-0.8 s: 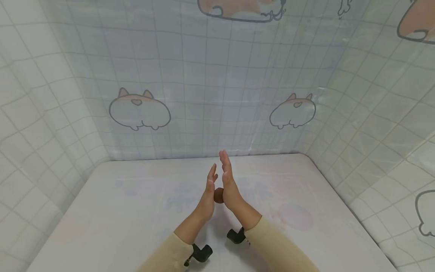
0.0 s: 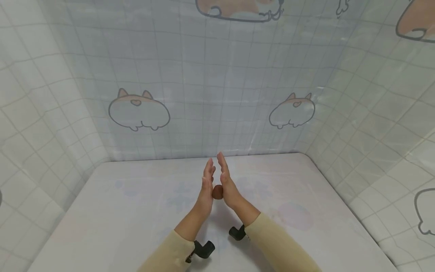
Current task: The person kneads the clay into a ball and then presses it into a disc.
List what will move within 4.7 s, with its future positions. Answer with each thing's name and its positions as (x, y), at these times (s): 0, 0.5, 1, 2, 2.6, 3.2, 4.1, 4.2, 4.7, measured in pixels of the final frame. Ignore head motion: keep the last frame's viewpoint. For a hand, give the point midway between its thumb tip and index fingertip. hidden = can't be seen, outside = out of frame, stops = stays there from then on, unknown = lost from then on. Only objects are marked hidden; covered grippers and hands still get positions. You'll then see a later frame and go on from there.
brown clay ball: (217, 192) (214, 195) (217, 197) (209, 198) (215, 202) (217, 197) (214, 195) (215, 195) (221, 197)
left hand: (201, 167) (199, 164) (205, 170) (186, 161) (204, 171) (201, 171) (196, 162) (199, 163) (208, 171)
right hand: (215, 163) (212, 171) (217, 164) (207, 178) (213, 173) (216, 164) (212, 171) (214, 169) (221, 163)

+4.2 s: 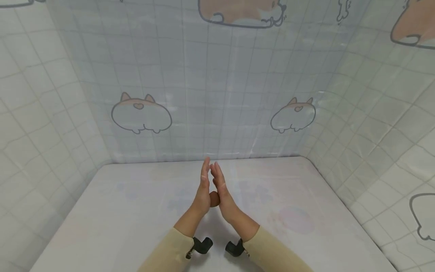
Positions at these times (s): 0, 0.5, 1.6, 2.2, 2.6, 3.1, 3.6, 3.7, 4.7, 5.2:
left hand: (199, 167) (208, 174) (192, 165) (200, 168) (210, 175) (208, 176) (201, 171) (200, 170) (202, 169) (212, 178)
right hand: (214, 173) (221, 167) (211, 181) (217, 177) (220, 167) (218, 159) (215, 166) (214, 167) (215, 175) (220, 164)

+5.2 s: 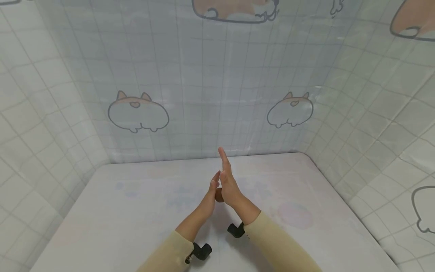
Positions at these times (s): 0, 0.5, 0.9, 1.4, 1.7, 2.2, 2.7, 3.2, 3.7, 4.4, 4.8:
brown clay ball: (220, 195) (220, 193) (215, 191) (209, 190) (208, 192) (211, 193) (217, 194) (217, 192) (214, 192) (210, 193) (214, 194)
left hand: (209, 175) (206, 174) (196, 165) (190, 157) (189, 157) (196, 164) (208, 176) (204, 175) (196, 169) (188, 160) (198, 168)

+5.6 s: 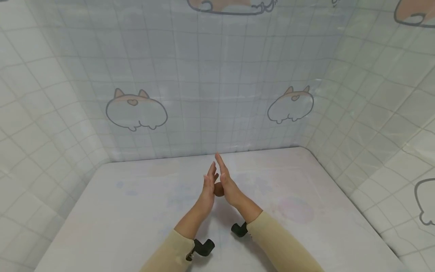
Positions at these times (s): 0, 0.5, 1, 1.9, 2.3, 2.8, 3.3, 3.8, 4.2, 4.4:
left hand: (203, 167) (192, 160) (196, 162) (197, 165) (196, 161) (202, 164) (207, 168) (200, 161) (191, 155) (192, 156)

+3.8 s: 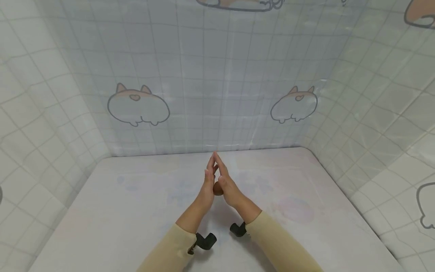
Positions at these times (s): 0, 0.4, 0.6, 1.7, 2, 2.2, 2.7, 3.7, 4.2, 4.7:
brown clay ball: (218, 189) (213, 189) (213, 189) (216, 194) (211, 191) (209, 190) (209, 190) (219, 188) (213, 186) (210, 189)
left hand: (203, 160) (194, 154) (195, 155) (199, 166) (192, 159) (190, 154) (194, 155) (204, 163) (193, 154) (196, 155)

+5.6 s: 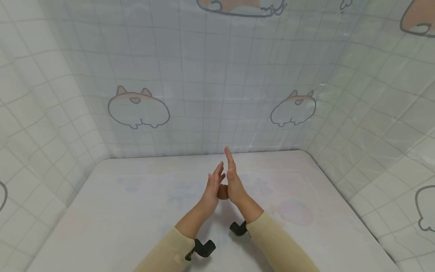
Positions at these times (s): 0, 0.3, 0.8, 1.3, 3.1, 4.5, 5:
right hand: (222, 159) (218, 165) (216, 169) (222, 161) (202, 184) (212, 178) (215, 169)

